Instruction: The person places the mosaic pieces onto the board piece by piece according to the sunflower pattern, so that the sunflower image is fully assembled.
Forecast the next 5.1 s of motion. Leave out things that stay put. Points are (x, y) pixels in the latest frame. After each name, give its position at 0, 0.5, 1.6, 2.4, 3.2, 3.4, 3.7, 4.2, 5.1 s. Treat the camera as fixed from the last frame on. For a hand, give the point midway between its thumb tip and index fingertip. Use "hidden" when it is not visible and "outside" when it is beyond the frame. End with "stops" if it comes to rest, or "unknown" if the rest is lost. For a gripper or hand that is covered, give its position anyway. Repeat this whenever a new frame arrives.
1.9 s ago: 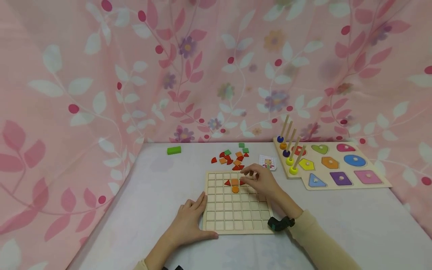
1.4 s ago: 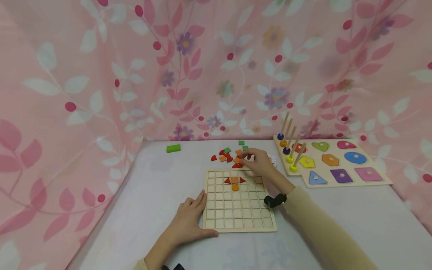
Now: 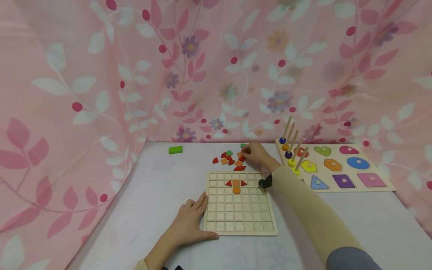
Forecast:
orange square mosaic tile: (240, 154) (240, 154) (239, 155) (232, 178) (232, 188) (231, 190) stops
right hand: (240, 153) (239, 153) (238, 156) (231, 180) (230, 190) stops

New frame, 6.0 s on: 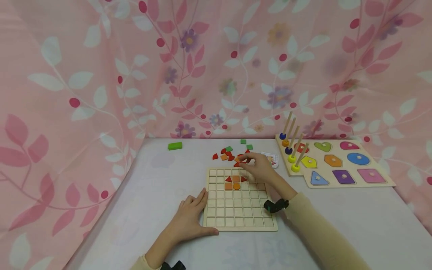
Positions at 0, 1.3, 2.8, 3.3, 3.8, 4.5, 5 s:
orange square mosaic tile: (238, 159) (238, 158) (237, 157) (240, 166) (242, 179) (246, 184) (245, 186)
right hand: (238, 163) (235, 156) (235, 156) (238, 168) (241, 180) (245, 186) (245, 186)

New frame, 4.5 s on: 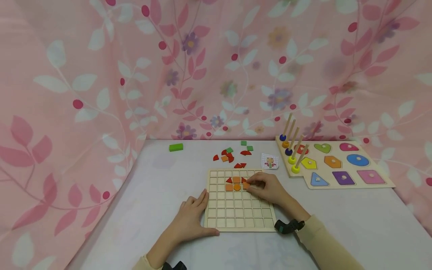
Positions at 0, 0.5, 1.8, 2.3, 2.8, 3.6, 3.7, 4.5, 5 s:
right hand: (245, 187) (245, 187) (245, 187) (247, 181) (241, 175) (229, 158) (228, 158) (222, 158) (223, 159)

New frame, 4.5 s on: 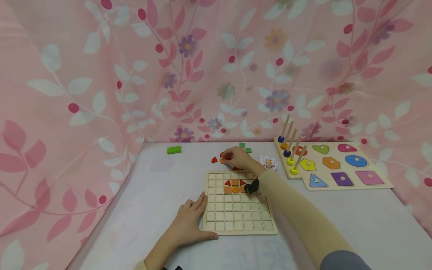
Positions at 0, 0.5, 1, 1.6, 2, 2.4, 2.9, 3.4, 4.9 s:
orange square mosaic tile: (223, 160) (223, 161) (223, 161) (225, 159) (232, 166) (237, 178) (239, 191) (239, 197) (237, 197)
right hand: (221, 160) (221, 161) (221, 161) (224, 160) (231, 168) (237, 180) (239, 193) (238, 198) (235, 198)

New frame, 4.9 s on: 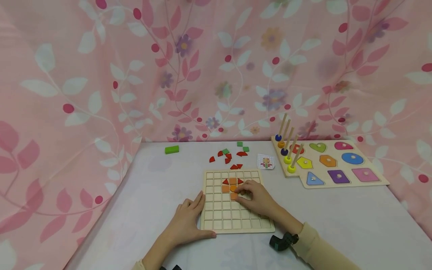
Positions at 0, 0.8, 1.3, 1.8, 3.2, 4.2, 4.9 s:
red fan-shaped mosaic tile: (244, 154) (244, 154) (244, 154) (244, 154) (244, 153) (244, 165) (246, 184)
right hand: (233, 196) (233, 196) (238, 188) (244, 161) (242, 154) (242, 167) (244, 186)

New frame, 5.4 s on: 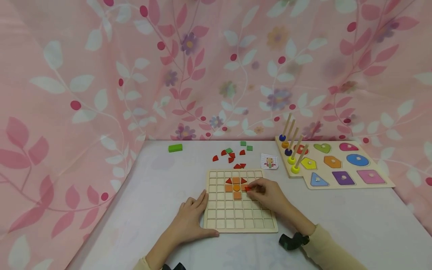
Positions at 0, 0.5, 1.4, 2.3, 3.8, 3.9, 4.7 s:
right hand: (246, 192) (244, 196) (244, 195) (248, 186) (241, 164) stops

